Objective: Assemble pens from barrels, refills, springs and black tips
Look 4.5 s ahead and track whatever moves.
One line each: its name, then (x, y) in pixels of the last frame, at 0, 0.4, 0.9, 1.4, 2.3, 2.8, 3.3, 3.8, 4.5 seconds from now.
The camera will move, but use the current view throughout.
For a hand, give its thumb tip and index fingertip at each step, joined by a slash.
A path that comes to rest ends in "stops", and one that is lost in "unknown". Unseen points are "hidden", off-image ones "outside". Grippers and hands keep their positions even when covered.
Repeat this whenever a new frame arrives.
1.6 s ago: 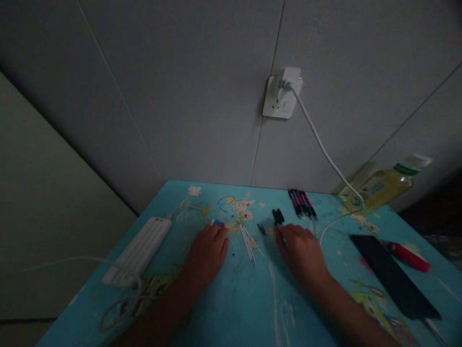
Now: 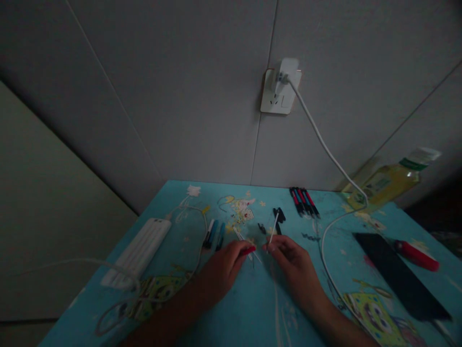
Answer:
red pen barrel: (247, 251) (249, 260) (244, 252) hidden hidden hidden (239, 261) (232, 256) (248, 261)
white pen refill: (274, 227) (277, 245) (246, 232) (234, 236) (234, 235) (233, 234) (257, 240) (279, 242) (261, 259)
left hand: (245, 256)/(252, 249) (250, 266)/(258, 255) (247, 256)/(251, 242) (239, 244)/(239, 253) unknown
right hand: (271, 245)/(266, 243) (266, 254)/(263, 254) (264, 253)/(258, 245) (266, 240)/(261, 228) (262, 220)/(257, 215) (251, 209)/(249, 211) (256, 246)/(253, 255) (279, 251)/(279, 257) (267, 270)/(256, 251)

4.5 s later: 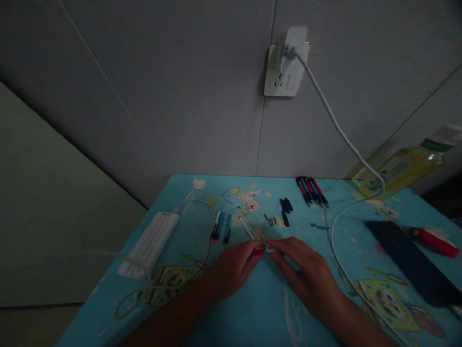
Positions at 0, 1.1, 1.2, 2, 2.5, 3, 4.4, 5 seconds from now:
red pen barrel: (258, 253) (223, 230) (226, 232) hidden hidden hidden (244, 244) hidden
white pen refill: (270, 250) hidden hidden (276, 245) (276, 245) (270, 246) (251, 231) (254, 236)
left hand: (261, 256)/(267, 248) (221, 220)/(227, 234) (225, 221)/(231, 234) (268, 264)/(271, 277) (263, 255)/(265, 270) (263, 254)/(263, 269) (252, 239)/(253, 252) (252, 239)/(258, 244)
right hand: (276, 260)/(264, 242) (281, 250)/(281, 252) (283, 249)/(282, 255) (280, 242)/(276, 247) (280, 246)/(277, 248) (267, 253)/(267, 265) (280, 230)/(273, 222) (281, 223)/(280, 225)

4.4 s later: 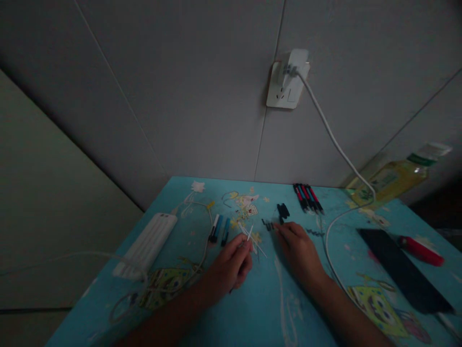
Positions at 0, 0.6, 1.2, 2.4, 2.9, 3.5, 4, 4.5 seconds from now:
black pen grip section: (281, 220) (281, 220) (281, 220) (283, 224) (272, 228) (263, 246) stops
left hand: (251, 241)/(251, 255) (251, 242)/(256, 247) (249, 247)/(247, 255) (248, 248)/(252, 250) (244, 242)/(247, 246) (254, 249)/(246, 263) (255, 255)/(257, 265) (256, 256)/(260, 262)
right hand: (277, 234)/(271, 226) (278, 227)/(277, 229) (275, 241)/(267, 240) (284, 230)/(283, 224) (284, 233)/(280, 228) (272, 249)/(270, 240) (270, 249)/(266, 245) (267, 250)/(263, 246)

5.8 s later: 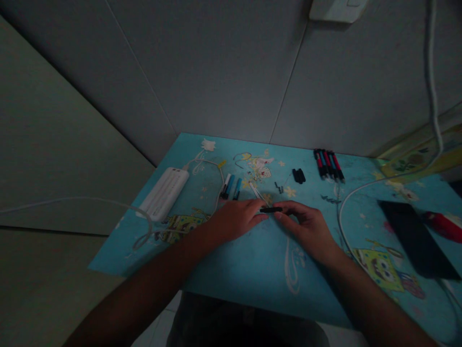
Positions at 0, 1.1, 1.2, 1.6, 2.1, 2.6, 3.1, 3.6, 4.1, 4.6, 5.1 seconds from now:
red pen barrel: hidden hidden hidden hidden hidden (259, 202) (260, 202) (259, 192) (266, 208) stops
black pen grip section: (271, 210) (270, 213) (271, 214) (271, 214) (271, 214) (270, 199) (270, 196) (268, 181) (281, 203) (281, 208) (276, 211)
small pen tip cone: hidden hidden hidden hidden hidden hidden hidden hidden (299, 197) (293, 206) hidden
left hand: (265, 218)/(264, 208) (263, 217)/(266, 210) (263, 218)/(267, 211) (263, 218)/(268, 211) (262, 215)/(268, 209) (258, 206)/(267, 196) (260, 207)/(268, 195) (259, 199)/(263, 190) (266, 210)/(275, 211) (265, 215)/(273, 207) (260, 214)/(274, 206)
right hand: (278, 216)/(273, 207) (278, 215)/(277, 223) (279, 213)/(277, 226) (277, 214)/(277, 227) (278, 216)/(278, 227) (330, 196)/(332, 188) (329, 195)/(326, 192) (332, 197)/(328, 198) (306, 199)/(300, 198) (298, 205)/(292, 207) (287, 212)/(290, 229)

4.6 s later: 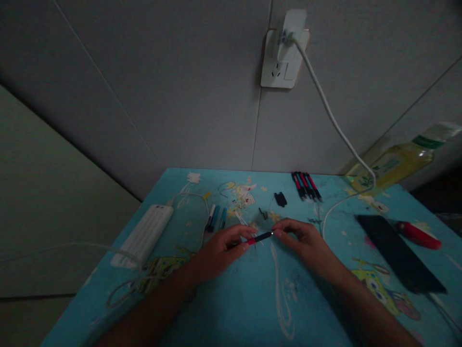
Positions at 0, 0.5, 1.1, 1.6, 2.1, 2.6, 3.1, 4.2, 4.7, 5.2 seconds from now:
red pen barrel: (249, 242) (249, 238) (244, 232) (243, 207) (233, 225) (236, 232) (240, 242) (239, 244) (239, 233) (290, 181)
black pen grip section: (263, 236) (259, 239) (255, 235) (261, 224) (246, 240) (236, 257) (238, 268) (237, 270) (244, 255) (293, 193)
small pen tip cone: (274, 232) hidden hidden hidden hidden (239, 269) (240, 280) (238, 282) (248, 269) (268, 240)
left hand: (248, 245)/(256, 235) (245, 244)/(257, 234) (244, 240)/(252, 230) (237, 226)/(233, 207) (236, 220)/(241, 216) (242, 226)/(236, 202) (247, 233)/(246, 209) (247, 234)/(248, 213) (241, 229)/(233, 204) (231, 216)/(240, 219)
right hand: (277, 231)/(273, 234) (269, 239)/(275, 257) (268, 241)/(267, 246) (272, 232)/(267, 246) (257, 246)/(254, 261) (258, 246)/(254, 259) (257, 251)/(253, 261) (255, 255)/(251, 262) (251, 261)/(250, 268) (294, 199)/(299, 206)

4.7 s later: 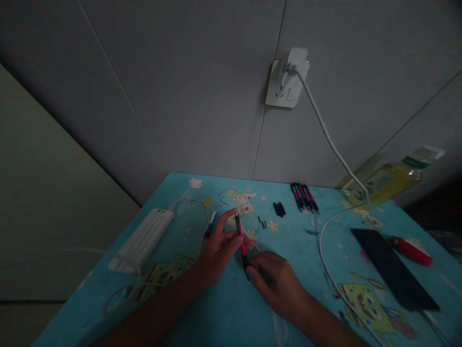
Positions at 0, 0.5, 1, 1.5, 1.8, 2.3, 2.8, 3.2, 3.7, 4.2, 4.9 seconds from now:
red pen barrel: (241, 241) (289, 192) (292, 191) (288, 195) (288, 195) (285, 192) (292, 191) stops
black pen grip section: (245, 263) (292, 204) stops
small pen tip cone: (248, 278) (268, 249) (284, 228) (296, 211) stops
blue pen barrel: (222, 221) (222, 221) (222, 221) (223, 222) (224, 227) (228, 226) (233, 228) (248, 236) (244, 246) (247, 249) (236, 236)
left hand: (242, 237)/(235, 212) (232, 224)/(240, 227) (232, 234)/(229, 242) (224, 227)/(222, 227) (226, 231)/(224, 230) (227, 232)/(227, 231) (229, 234)/(231, 234) (240, 239)/(247, 234) (248, 248)/(245, 237) (252, 254)/(252, 250) (244, 242)/(247, 235)
right hand: (250, 270)/(248, 278) (292, 210)/(297, 217) (296, 203)/(300, 206) (276, 235)/(278, 239) (263, 250)/(262, 253) (293, 200)/(294, 202) (297, 200)/(297, 200) (264, 238)/(258, 232) (259, 253)/(254, 249) (262, 250)/(257, 247) (262, 249)/(261, 249)

